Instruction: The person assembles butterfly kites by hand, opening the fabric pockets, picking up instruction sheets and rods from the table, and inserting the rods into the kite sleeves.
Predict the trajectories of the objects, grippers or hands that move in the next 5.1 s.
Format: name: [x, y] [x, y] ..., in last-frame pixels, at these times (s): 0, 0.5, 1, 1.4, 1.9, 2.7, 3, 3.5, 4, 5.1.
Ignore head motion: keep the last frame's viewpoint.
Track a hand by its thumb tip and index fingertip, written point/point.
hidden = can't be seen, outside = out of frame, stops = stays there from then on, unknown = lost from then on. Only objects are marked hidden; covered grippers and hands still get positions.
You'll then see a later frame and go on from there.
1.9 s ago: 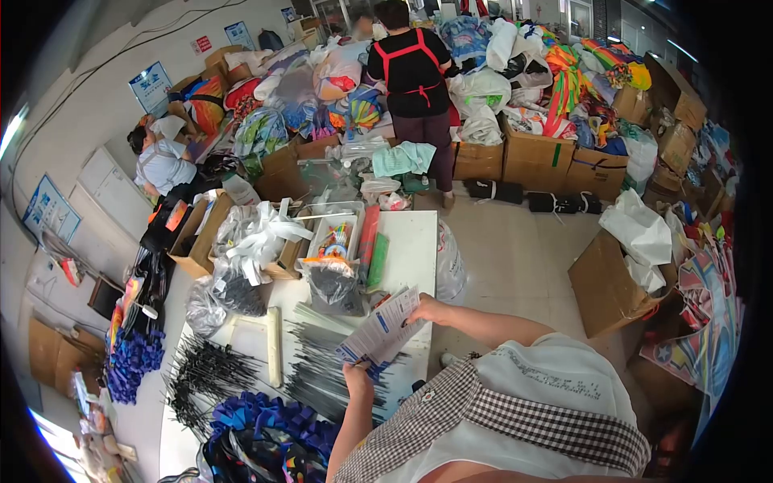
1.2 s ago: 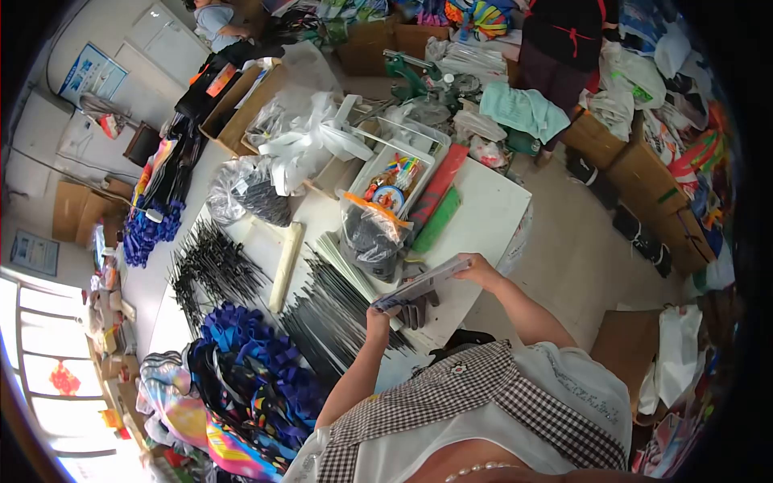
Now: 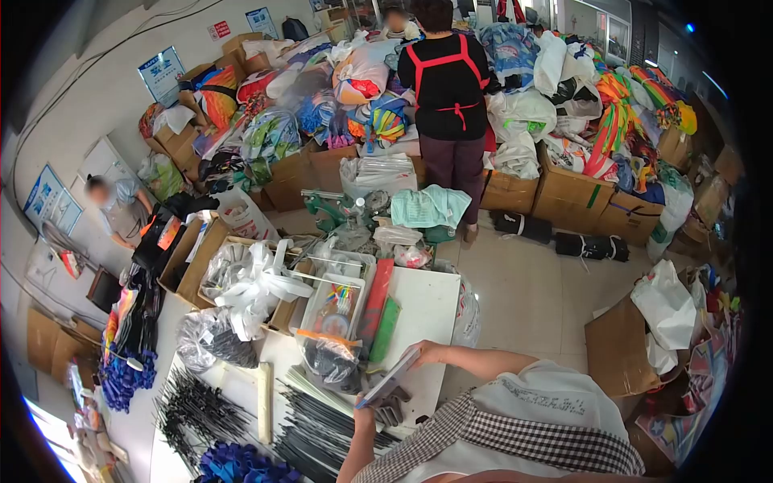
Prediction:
white and blue instruction sheets: [389, 378] [407, 382] [420, 356] [413, 367] stops
left hand: [380, 399]/[375, 393] [388, 404]/[386, 398] [396, 440]/[398, 439] [390, 475]/[387, 472] outside outside outside unknown
right hand: [409, 370]/[403, 363] [426, 373]/[420, 368] [431, 343]/[428, 336] [358, 387]/[341, 381] unknown

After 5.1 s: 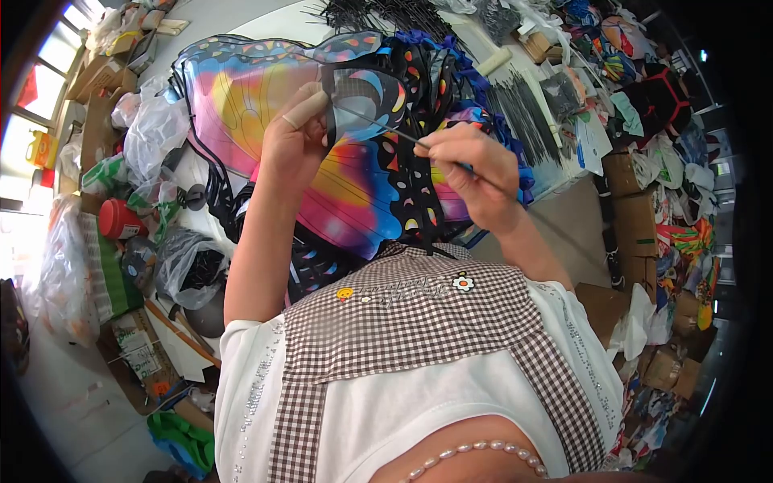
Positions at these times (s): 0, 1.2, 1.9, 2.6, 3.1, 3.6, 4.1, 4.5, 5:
colorful butterfly kite: [380, 163] [385, 186] [382, 183] [363, 189] [366, 192] [362, 188] [361, 186] [355, 189] [355, 182]
thin black rod: [435, 150] [440, 116] [359, 147] [302, 160] [303, 168] [298, 166] [299, 161] [289, 157] [297, 159]
left hand: [322, 89]/[330, 92] [405, 120]/[400, 115] [346, 158]/[339, 149] [285, 163]/[284, 156] [289, 171]/[284, 167] [281, 174]/[280, 172] [285, 178]/[280, 178] [275, 162]/[278, 163] [273, 158]/[281, 164]
right hand: [447, 154]/[442, 143] [476, 98]/[463, 102] [380, 148]/[369, 135] [342, 166]/[326, 158] [341, 162]/[326, 157] [332, 164]/[318, 159] [337, 145]/[326, 146] [317, 164]/[308, 159] [324, 163]/[318, 147]

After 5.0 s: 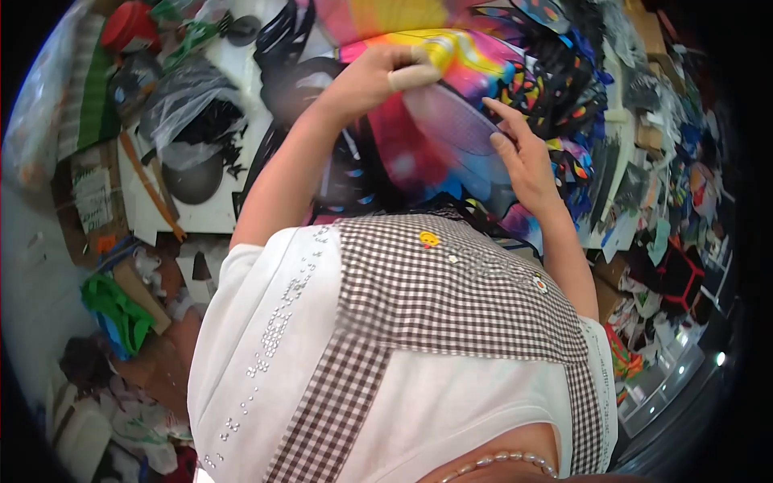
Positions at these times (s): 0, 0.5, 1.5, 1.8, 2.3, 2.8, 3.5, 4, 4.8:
colorful butterfly kite: [459, 139] [439, 143] [437, 170] [443, 169] [449, 175] [460, 149] [465, 150] [487, 166] [479, 163]
thin black rod: [459, 98] [418, 80] [407, 114] [414, 111] [421, 125] [443, 93] [449, 100] [458, 107] [453, 110]
left hand: [436, 76]/[430, 84] [244, 134]/[238, 128] [360, 93]/[365, 89] [368, 94]/[372, 88] [400, 113]/[403, 102] [406, 85]/[417, 76] [415, 87]/[412, 81] [419, 100]/[422, 94] [435, 110]/[442, 104]
right hand: [490, 134]/[489, 105] [458, 121]/[448, 94] [458, 154]/[445, 130] [462, 151]/[450, 128] [468, 152]/[449, 132] [473, 136]/[465, 110] [506, 143]/[482, 113] [502, 139]/[494, 116] [464, 122]/[470, 116]

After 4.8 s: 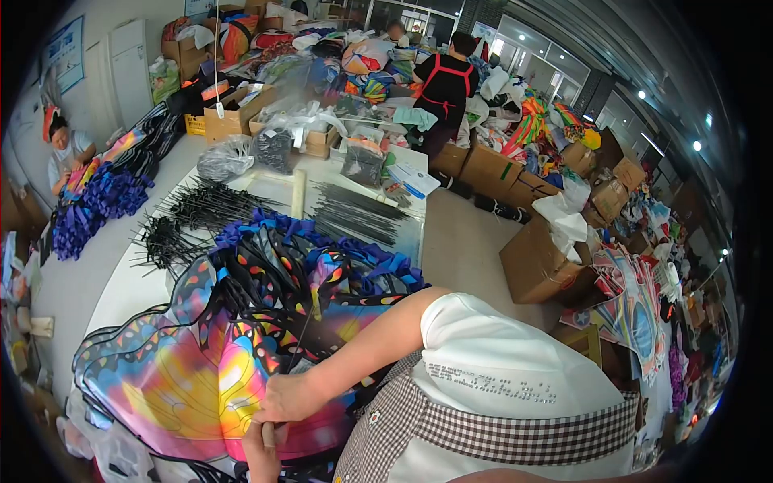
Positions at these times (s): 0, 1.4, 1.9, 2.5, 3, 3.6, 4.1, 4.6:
colorful butterfly kite: [312, 405] [318, 375] [308, 382] [312, 379] [316, 375] [321, 382] [316, 395] [309, 394]
thin black rod: [271, 420] [288, 376] hidden hidden [275, 375] [280, 375] [285, 376] [285, 368]
left hand: [271, 429]/[268, 420] [294, 384]/[286, 387] [277, 382]/[274, 387] [279, 385]/[276, 389] [279, 388]/[277, 390] [285, 383]/[280, 379] [289, 384]/[285, 380] [284, 380]/[280, 376]
right hand: [277, 420]/[274, 413] [244, 355]/[253, 353] [310, 338]/[274, 266] [446, 339]/[310, 184] [273, 323]/[254, 294] [286, 355]/[284, 354] [289, 368]/[286, 364] [286, 338]/[279, 334]

